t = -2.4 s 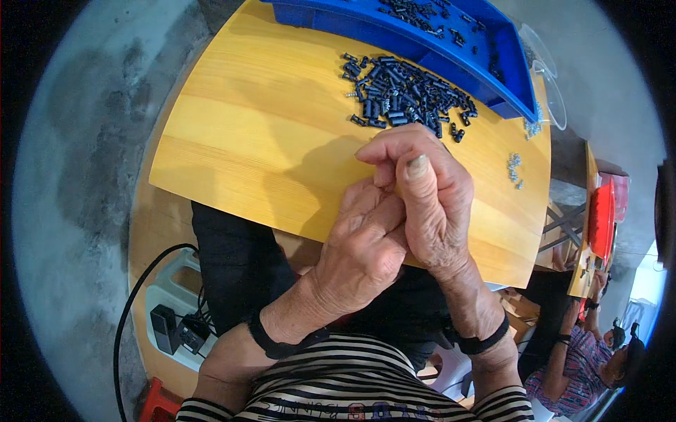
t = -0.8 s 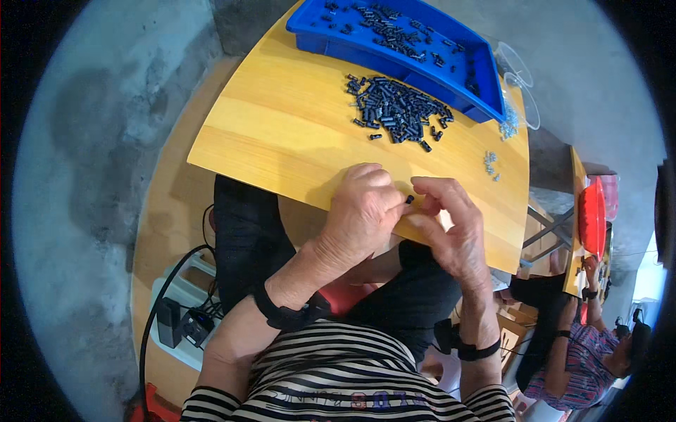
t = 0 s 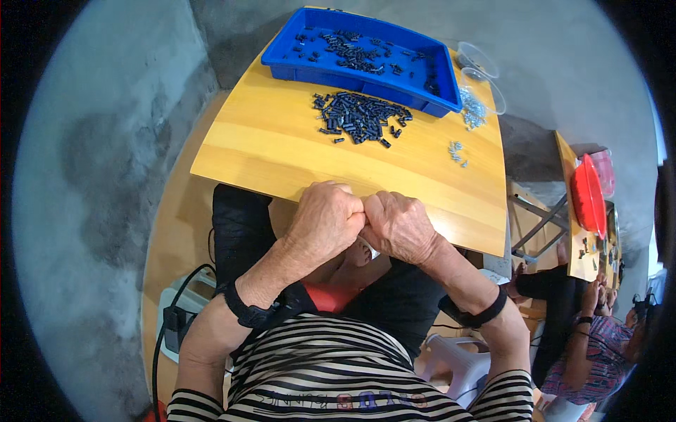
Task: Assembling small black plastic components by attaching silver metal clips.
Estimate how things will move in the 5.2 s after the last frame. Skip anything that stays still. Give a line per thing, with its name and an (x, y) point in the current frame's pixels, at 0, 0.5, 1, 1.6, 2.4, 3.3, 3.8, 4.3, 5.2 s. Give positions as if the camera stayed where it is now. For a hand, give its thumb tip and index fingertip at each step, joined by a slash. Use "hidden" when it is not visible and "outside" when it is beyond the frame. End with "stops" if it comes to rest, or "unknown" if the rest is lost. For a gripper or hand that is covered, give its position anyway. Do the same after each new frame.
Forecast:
black plastic barrel piece: hidden hidden hidden hidden hidden hidden (409, 271) (401, 225) (383, 144)
left hand: (359, 214)/(349, 215) (355, 236)/(346, 238) (342, 262)/(338, 260) (338, 274)/(330, 273) (359, 285)/(351, 281) (364, 281)/(355, 276) (402, 276)/(398, 271) (353, 142)/(353, 136) (374, 147)/(375, 139)
right hand: (367, 222)/(377, 212) (356, 241)/(375, 235) (341, 269)/(359, 261) (334, 279)/(350, 269) (354, 288)/(375, 282) (363, 287)/(378, 281) (424, 281)/(433, 269) (508, 238)/(515, 228) (463, 169)/(466, 163)

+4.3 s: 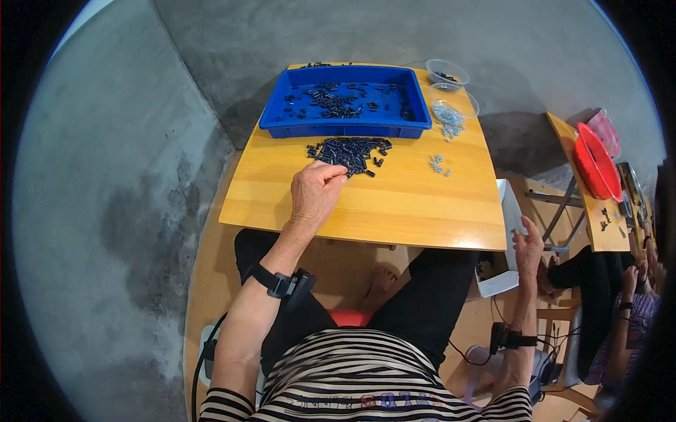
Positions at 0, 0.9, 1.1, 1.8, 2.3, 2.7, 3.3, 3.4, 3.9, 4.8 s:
black plastic barrel piece: (397, 240) (371, 174) (369, 174) (371, 175) hidden hidden hidden hidden hidden hidden
left hand: (342, 178)/(342, 173) (363, 179)/(363, 171) (362, 179)/(362, 172) (365, 180)/(365, 171) (400, 176)/(400, 165) stops
right hand: (518, 232)/(523, 219) (451, 177)/(452, 171) (448, 178)/(449, 175) (410, 180)/(409, 179) (408, 173)/(402, 175) (409, 175)/(402, 174) (410, 173)/(403, 172) (410, 174)/(403, 172) (412, 175)/(406, 173) (420, 177)/(420, 168)

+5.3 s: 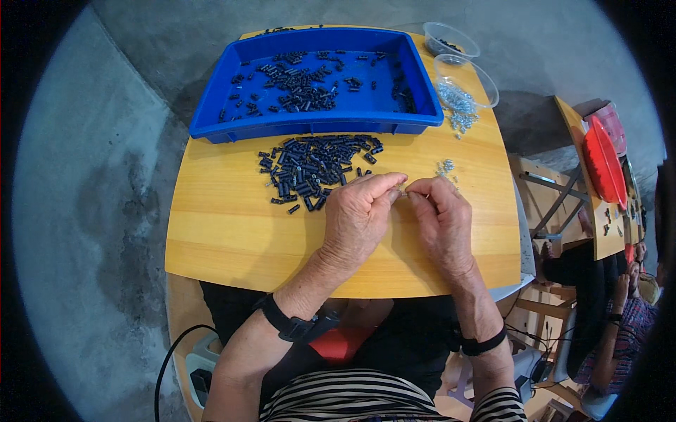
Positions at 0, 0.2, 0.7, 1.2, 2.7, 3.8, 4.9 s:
black plastic barrel piece: hidden hidden hidden hidden (364, 221) (363, 229) (347, 284)
left hand: (393, 191)/(397, 176) (391, 190)/(395, 175) (386, 192)/(391, 171) (391, 198)/(400, 172) (339, 198)/(340, 184) (356, 232)/(359, 222) (330, 271)/(338, 256)
right hand: (415, 197)/(417, 192) (426, 193)/(427, 188) (433, 190)/(436, 185) (409, 205)/(409, 196) (424, 185)/(422, 183) (411, 191)/(408, 195) (407, 220)/(402, 219)

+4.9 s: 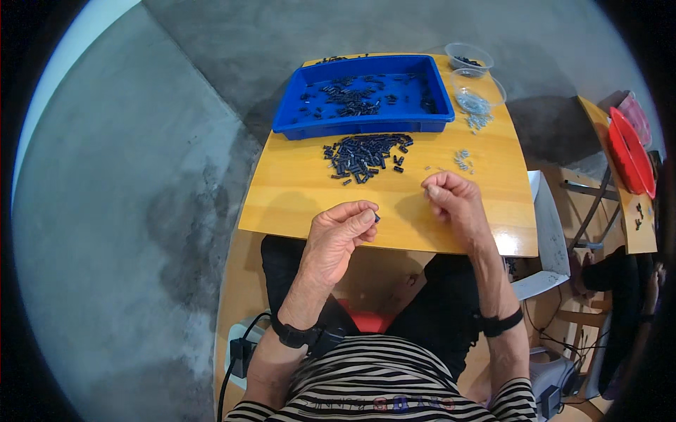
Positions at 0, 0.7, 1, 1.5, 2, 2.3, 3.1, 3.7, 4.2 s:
black plastic barrel piece: (376, 218) (368, 253) (371, 259) (372, 268) (373, 270) (373, 270) (363, 284) (359, 289) (358, 299)
small silver spring: hidden (379, 250) (381, 256) (382, 268) (380, 269) hidden hidden (370, 287) hidden
left hand: (366, 213)/(373, 206) (360, 251)/(365, 240) (361, 257)/(365, 246) (364, 265)/(370, 254) (363, 267)/(369, 255) (364, 268)/(369, 255) (357, 285)/(365, 277) (357, 289)/(362, 279) (356, 298)/(363, 287)
right hand: (428, 189)/(424, 189) (387, 248)/(390, 223) (382, 259)/(389, 234) (381, 271)/(390, 258) (383, 271)/(388, 260) (384, 271)/(387, 261) (374, 284)/(373, 273) (372, 289)/(376, 265) (369, 301)/(362, 288)

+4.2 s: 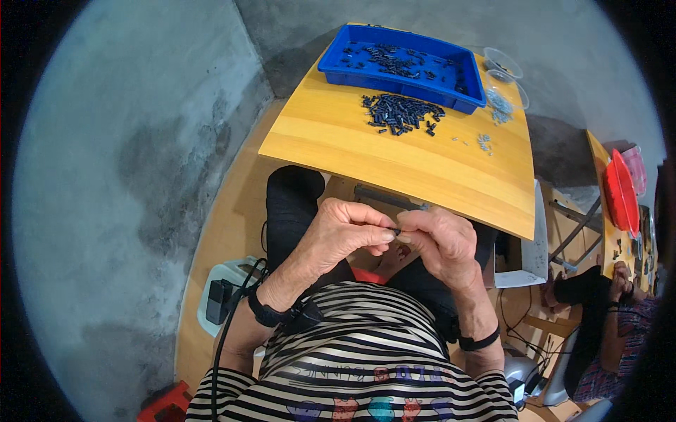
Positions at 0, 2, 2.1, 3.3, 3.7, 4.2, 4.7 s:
black plastic barrel piece: (394, 232) (387, 218) (387, 218) (384, 218) (375, 205) (362, 201) (358, 198)
left hand: (388, 233)/(393, 225) (382, 223)/(388, 217) (382, 223)/(387, 216) (379, 224)/(381, 215) (373, 209)/(375, 201) (359, 206)/(362, 196) (355, 204)/(358, 197)
right hand: (402, 236)/(405, 219) (394, 215)/(384, 203) (394, 215)/(385, 203) (389, 217)/(381, 207) (382, 204)/(376, 196) (366, 199)/(361, 192) (387, 161)/(385, 156)

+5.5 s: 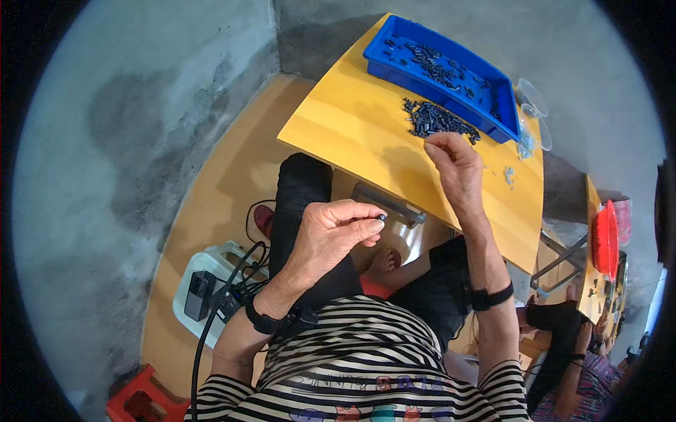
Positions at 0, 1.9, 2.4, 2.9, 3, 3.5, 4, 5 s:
black plastic barrel piece: (380, 217) (416, 224) (414, 229) (414, 231) (413, 231) (410, 227) (407, 225) (408, 237)
black plastic insert piece: hidden (424, 219) (426, 221) (423, 226) (423, 225) (419, 222) (415, 220) (412, 228)
left hand: (379, 224)/(382, 216) (413, 232)/(412, 226) (409, 236)/(410, 227) (410, 239)/(411, 230) (410, 240)/(409, 231) (407, 232)/(408, 227) (403, 231)/(403, 228) (401, 227)/(407, 229)
right hand: (432, 148)/(430, 145) (436, 217)/(430, 214) (438, 217)/(427, 215) (430, 225)/(427, 217) (426, 225)/(426, 217) (416, 221)/(419, 219) (423, 216)/(417, 217) (420, 217)/(415, 221)

